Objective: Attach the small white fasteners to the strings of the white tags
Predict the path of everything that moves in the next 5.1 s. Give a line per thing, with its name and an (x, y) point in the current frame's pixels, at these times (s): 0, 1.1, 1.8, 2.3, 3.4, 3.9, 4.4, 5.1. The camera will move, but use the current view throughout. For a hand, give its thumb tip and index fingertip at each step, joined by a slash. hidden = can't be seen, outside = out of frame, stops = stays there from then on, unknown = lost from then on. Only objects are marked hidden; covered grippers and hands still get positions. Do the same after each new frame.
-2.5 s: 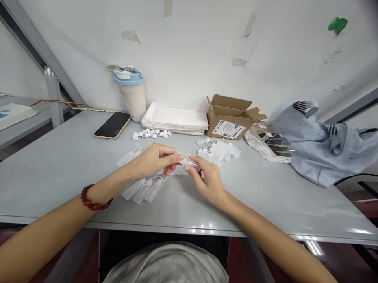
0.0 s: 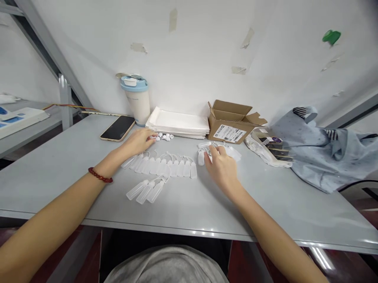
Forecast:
translucent white tag with string: (155, 192) (153, 192) (162, 199) (162, 198) (175, 191) (178, 178) (182, 172) (184, 169)
small white fastener: hidden hidden hidden (159, 143) hidden (157, 161) (160, 162) (165, 159)
right hand: (207, 153)/(207, 151) (157, 207)/(154, 190) (156, 212)/(158, 198) (158, 209)/(160, 195) (173, 196)/(181, 197) (178, 185)/(182, 185) (180, 179)/(179, 166) (183, 173)/(184, 164)

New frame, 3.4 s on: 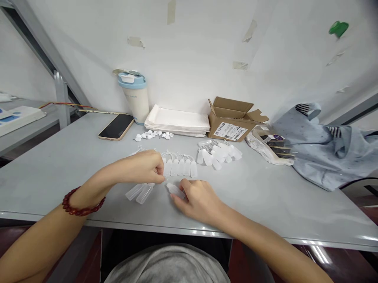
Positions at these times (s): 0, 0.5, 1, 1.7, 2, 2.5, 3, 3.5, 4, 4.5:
translucent white tag with string: (175, 190) (179, 178) (183, 171) (185, 168) (187, 168) (187, 167) (186, 168) (184, 168) (185, 170) (189, 167)
small white fastener: hidden (157, 160) (160, 161) (165, 158) (169, 159) (171, 157) (173, 158) (176, 159) (178, 161) (183, 163)
right hand: (174, 195)/(182, 196) (179, 184)/(182, 184) (181, 178)/(179, 165) (184, 173)/(184, 163) (187, 170)/(183, 159) (187, 172)/(183, 161) (186, 174)/(184, 162) (187, 173)/(181, 162) (189, 172)/(186, 160) (193, 168)/(188, 163)

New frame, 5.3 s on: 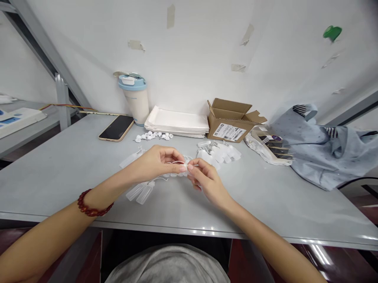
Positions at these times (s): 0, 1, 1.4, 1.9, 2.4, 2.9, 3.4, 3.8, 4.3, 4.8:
translucent white tag with string: (189, 167) (193, 166) (191, 163) (194, 164) (192, 164) (194, 166) (192, 165) (198, 158) (215, 154) hidden
small white fastener: (184, 167) (183, 162) (184, 162) (183, 161) (184, 164) (185, 162) (186, 165) (189, 156) hidden hidden
left hand: (188, 168)/(184, 167) (186, 160)/(176, 175) (186, 166)/(185, 168) (187, 163)/(179, 177) (185, 167)/(176, 177) (184, 162)/(174, 177) (185, 164)/(173, 178) (179, 158)/(177, 157) (137, 140)/(139, 137) (140, 145)/(141, 144)
right hand: (188, 166)/(188, 170) (189, 169)/(189, 163) (195, 160)/(192, 170) (192, 165)/(187, 160) (196, 157)/(201, 173) (193, 168)/(187, 161) (193, 163)/(190, 173) (197, 159)/(195, 159) (216, 154)/(215, 158) (193, 167)/(192, 170)

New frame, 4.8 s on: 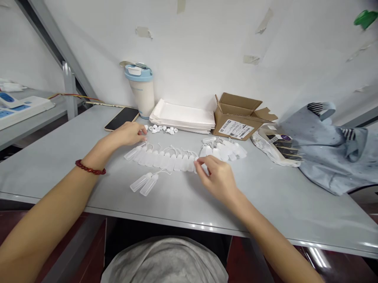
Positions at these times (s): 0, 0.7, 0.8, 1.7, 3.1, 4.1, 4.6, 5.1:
translucent white tag with string: (149, 186) (145, 187) (144, 187) (187, 163) (193, 164) (193, 165) (194, 167) (195, 171)
small white fastener: (146, 127) (148, 128) (149, 128) (179, 156) (187, 159) stops
left hand: (145, 138)/(146, 137) (152, 132)/(147, 134) (153, 132)/(148, 134) (180, 158)/(180, 159) (190, 162)/(191, 165) (194, 164)/(191, 165) (192, 165)/(189, 168) (190, 166)/(193, 164)
right hand: (198, 162)/(197, 165) (127, 202)/(154, 175) (130, 199)/(153, 175) (182, 175)/(189, 152) (191, 162)/(188, 165) (191, 167)/(191, 173) (190, 170)/(191, 173) (190, 161)/(185, 174)

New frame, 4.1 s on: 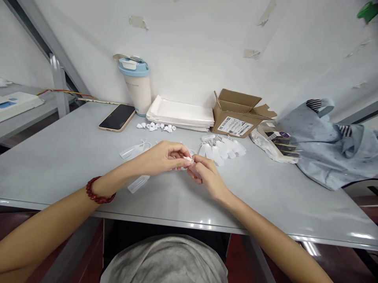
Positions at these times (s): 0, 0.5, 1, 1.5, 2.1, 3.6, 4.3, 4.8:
translucent white tag with string: (194, 165) (194, 167) (195, 171) (194, 173) (195, 173) (191, 155) (191, 155) (194, 155)
small white fastener: (188, 159) (189, 161) (187, 160) (187, 164) (188, 165) (185, 151) stops
left hand: (193, 163)/(190, 164) (192, 164)/(188, 167) (190, 165)/(193, 162) (188, 167)/(190, 164) (190, 168)/(189, 167) (187, 152)/(184, 155) (188, 154)/(181, 163) (189, 152)/(178, 164)
right hand: (190, 166)/(191, 172) (189, 169)/(191, 172) (189, 160)/(185, 174) (190, 161)/(185, 176) (191, 158)/(186, 177) (192, 156)/(184, 158) (193, 154)/(192, 165) (193, 157)/(188, 156)

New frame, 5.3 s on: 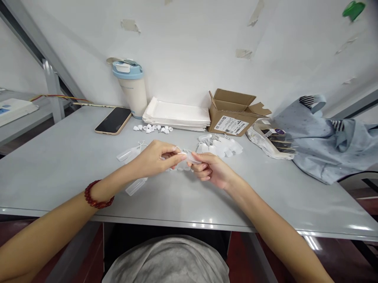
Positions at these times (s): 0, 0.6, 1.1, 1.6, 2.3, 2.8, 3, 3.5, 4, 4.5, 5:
translucent white tag with string: (193, 158) (234, 137) hidden hidden hidden hidden hidden hidden hidden hidden hidden
translucent white tag with string: (136, 186) (136, 186) (136, 186) (136, 186) (134, 187) (139, 195) (152, 198) (197, 152) (196, 155) stops
small white fastener: hidden hidden (149, 130) (152, 130) (156, 128) (157, 130) (161, 132) (182, 147) (187, 152) (189, 153) (189, 155)
left hand: (186, 156)/(178, 166) (148, 129)/(150, 131) (148, 132)/(152, 130) (149, 135)/(151, 136) (158, 132)/(158, 126) (160, 133)/(159, 129) (165, 135)/(163, 130) (184, 151)/(183, 143) (189, 155)/(187, 148) (191, 156)/(188, 152) (191, 158)/(189, 154)
right hand: (192, 152)/(191, 166) (233, 132)/(232, 132) (230, 131)/(225, 131) (196, 155)/(192, 156) (105, 209)/(146, 182) (131, 205)/(151, 191) (146, 209)/(159, 188) (191, 163)/(195, 142) (192, 160)/(192, 150) (196, 159)/(188, 152) (195, 160)/(191, 153)

